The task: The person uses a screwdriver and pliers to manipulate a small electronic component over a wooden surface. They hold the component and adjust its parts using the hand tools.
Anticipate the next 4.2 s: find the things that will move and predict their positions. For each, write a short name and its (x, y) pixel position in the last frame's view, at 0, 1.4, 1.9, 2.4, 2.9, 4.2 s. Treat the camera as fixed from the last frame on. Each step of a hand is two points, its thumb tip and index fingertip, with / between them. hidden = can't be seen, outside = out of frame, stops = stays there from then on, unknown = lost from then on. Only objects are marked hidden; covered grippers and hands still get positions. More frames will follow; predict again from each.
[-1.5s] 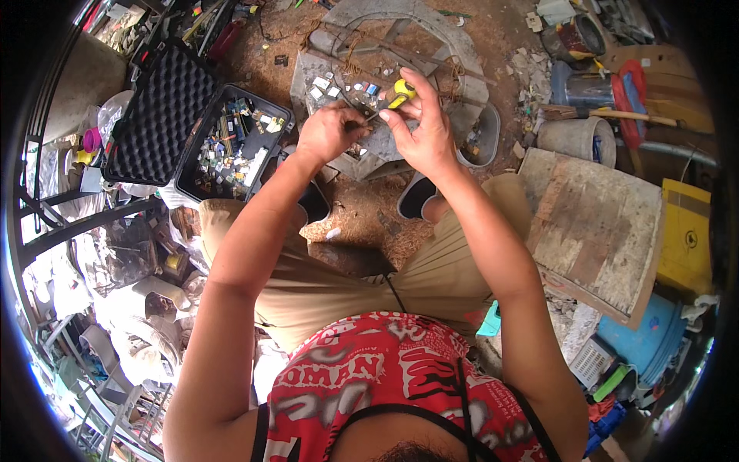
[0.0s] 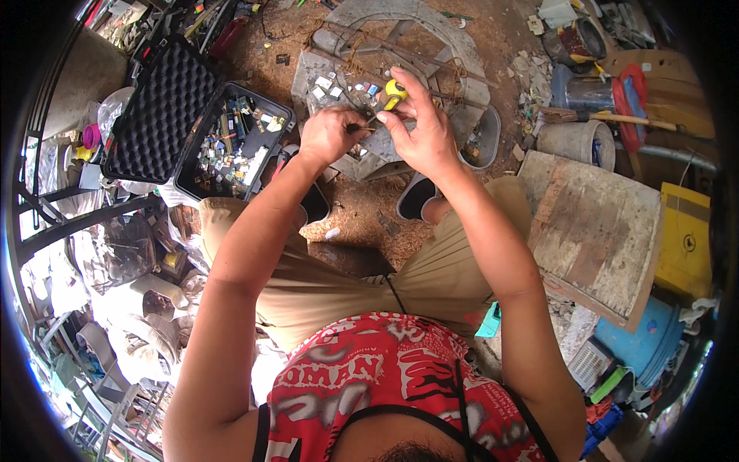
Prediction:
yellow and black screwdriver: (391, 99) (376, 98) (381, 99) (398, 104) (427, 144) (423, 148)
orange and black pliers: hidden (489, 85) (506, 56) (406, 133) (414, 141) (414, 141)
small orange circuit board: (358, 150) (357, 151) (353, 157) hidden hidden (368, 94)
left hand: (364, 134)/(361, 123) (372, 130)/(358, 127) (370, 132)/(354, 130) (367, 123)/(353, 119) (367, 119)/(357, 108) (365, 109)/(367, 100)
right hand: (383, 116)/(393, 69) (469, 120)/(505, 60) (472, 101)/(511, 43) (408, 143)/(424, 110) (449, 172)/(438, 134) (439, 173)/(430, 143)

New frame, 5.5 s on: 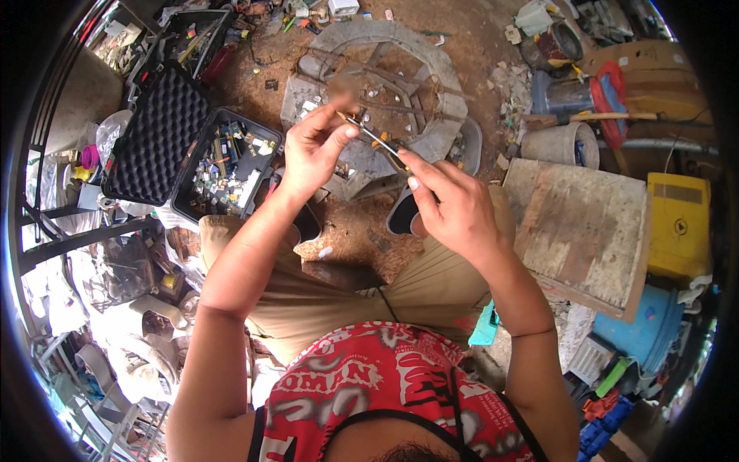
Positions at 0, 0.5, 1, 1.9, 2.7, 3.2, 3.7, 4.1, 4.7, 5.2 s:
yellow and black screwdriver: (400, 157) (391, 145) (399, 138) (386, 129) (386, 108) (395, 113) (433, 97) (397, 112) (413, 94) (515, 165)
small orange circuit board: (344, 118) (352, 118) (344, 110) (364, 130) (363, 127) (361, 130) (337, 111) (354, 119) (310, 87) hidden
left hand: (355, 128)/(348, 97) (348, 119)/(341, 89) (322, 105)/(333, 86) (358, 136)/(372, 114) (355, 128)/(360, 110) (354, 121)/(358, 120) (330, 106)/(329, 104) (348, 112)/(351, 109) (312, 89)/(305, 82) (307, 95)/(299, 86)
right hand: (419, 183)/(406, 152) (419, 177)/(399, 144) (421, 164)/(407, 135) (376, 140)/(379, 120) (377, 120)/(378, 116) (371, 123)/(368, 125) (419, 96)/(420, 97) (376, 113)/(373, 110) (412, 90)/(417, 89) (503, 144)/(502, 148)

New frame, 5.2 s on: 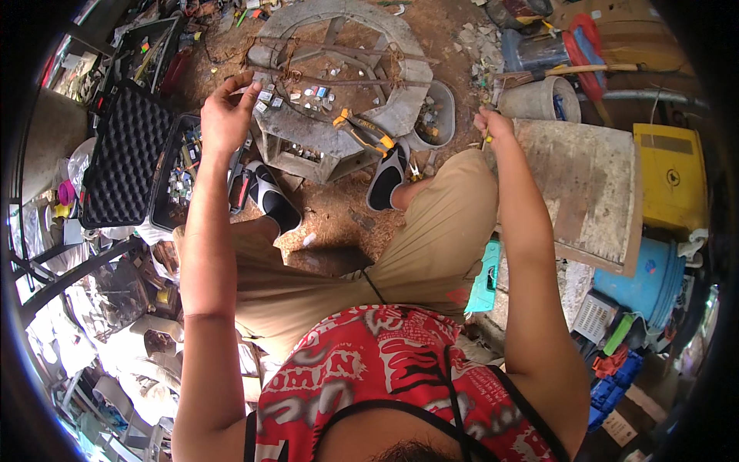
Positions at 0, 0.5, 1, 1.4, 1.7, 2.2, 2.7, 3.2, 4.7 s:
yellow and black screwdriver: (490, 125) (375, 92) (361, 108) (360, 93) (350, 101) (348, 119) (356, 153) (371, 128) (390, 107)
small green and silver circuit board: hidden hidden hidden (305, 103) (315, 104) (324, 119) (330, 129) (326, 126) (360, 111)
left hand: (255, 86)/(247, 79) (251, 107)/(243, 96) (272, 114)/(273, 102) (293, 94)/(296, 97) (299, 102)/(309, 95) (311, 120)/(314, 119) (311, 140)/(315, 131) (313, 129)/(316, 123) unknown
right hand: (475, 105)/(474, 108) (380, 105)/(375, 85) (360, 121)/(361, 104) (338, 112)/(335, 98) (322, 109)/(329, 103) (335, 120)/(336, 111) (343, 133)/(338, 131) (337, 127)/(344, 120) (365, 112)/(369, 107)

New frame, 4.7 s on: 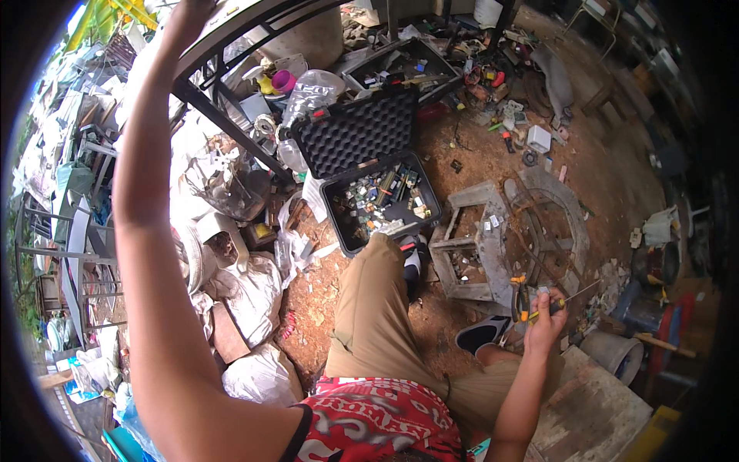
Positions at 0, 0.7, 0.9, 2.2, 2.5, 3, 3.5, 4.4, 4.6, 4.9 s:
yellow and black screwdriver: (558, 304) (550, 310) (539, 303) (536, 287) (534, 281) (540, 268) (538, 264) (517, 247) stops
small green and silver circuit board: (543, 291) (535, 297) (531, 286) (484, 277) stops
left hand: outside (207, 2)/(200, 6) outside (491, 267)/(493, 261) (490, 268)/(492, 261) (491, 269)/(492, 262) stops
right hand: (546, 295)/(547, 293) (538, 302)/(541, 299) (532, 292)/(534, 285) (535, 295)/(547, 288) (532, 290)/(546, 280) (530, 270)/(547, 257) (526, 267)/(541, 249) (526, 258)/(561, 224) (531, 286)/(565, 264) (514, 304)/(534, 293)

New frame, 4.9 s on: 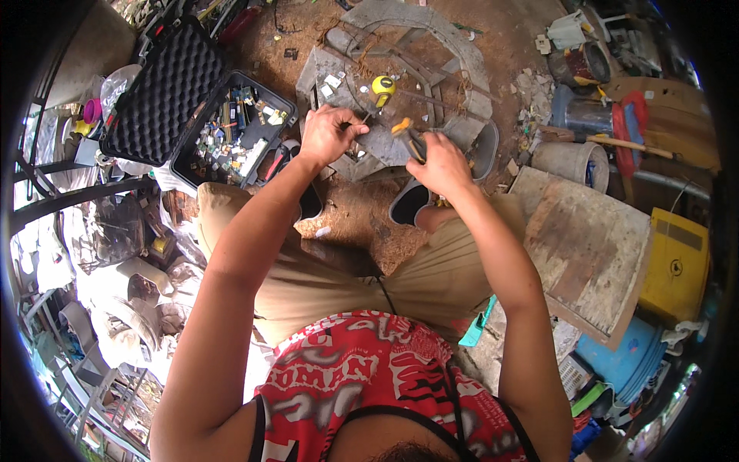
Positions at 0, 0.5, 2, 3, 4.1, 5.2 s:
yellow and black screwdriver: (380, 92) (374, 115) (423, 140) (436, 162) (425, 150) (436, 136)
orange and black pliers: (411, 139) (431, 109) (410, 148) stops
small green and silver circuit board: (356, 151) hidden hidden (367, 116) (364, 97) (369, 102)
left hand: (366, 130)/(355, 127) (368, 132)/(358, 127) (370, 119)/(361, 114) (368, 115)/(369, 107) (370, 105)/(372, 80) (372, 108)/(377, 88)
right hand: (412, 158)/(431, 132) (436, 134)/(463, 84) (467, 133)/(459, 99) (445, 181)/(445, 151) (432, 168)/(430, 141) (446, 145)/(439, 126)

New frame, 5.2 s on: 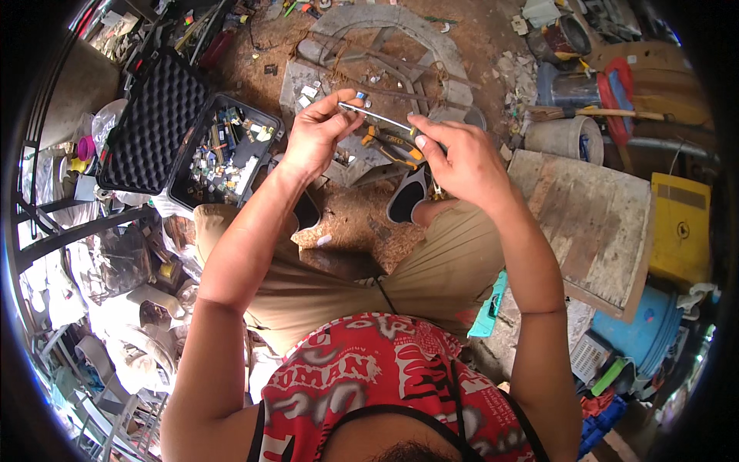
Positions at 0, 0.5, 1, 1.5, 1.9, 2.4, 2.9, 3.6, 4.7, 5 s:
yellow and black screwdriver: (412, 131) (405, 134) (413, 116) (390, 106) (392, 96) (418, 87) (462, 109) (534, 134) (379, 102) (388, 101)
small green and silver circuit board: (345, 107) (345, 100) (349, 104) (367, 111) (364, 111) (331, 92) hidden hidden hidden hidden
small silver electronic component: hidden hidden hidden hidden hidden hidden hidden (298, 107) (356, 126) (358, 120)
left hand: (348, 112)/(352, 93) (342, 103)/(346, 87) (344, 111)/(350, 90) (363, 125)/(364, 98) (355, 116)/(359, 99) (331, 99)/(332, 84) (377, 136)/(373, 119) (309, 108)/(292, 97) (355, 134)/(355, 100) (348, 128)/(345, 106)
right hand: (423, 138)/(414, 120) (412, 146)/(406, 121) (427, 123)/(417, 108) (379, 121)/(386, 107) (378, 111)/(378, 104) (405, 93)/(407, 95) (430, 118)/(447, 121) (513, 125)/(517, 134) (358, 121)/(365, 116) (374, 115)/(372, 109)

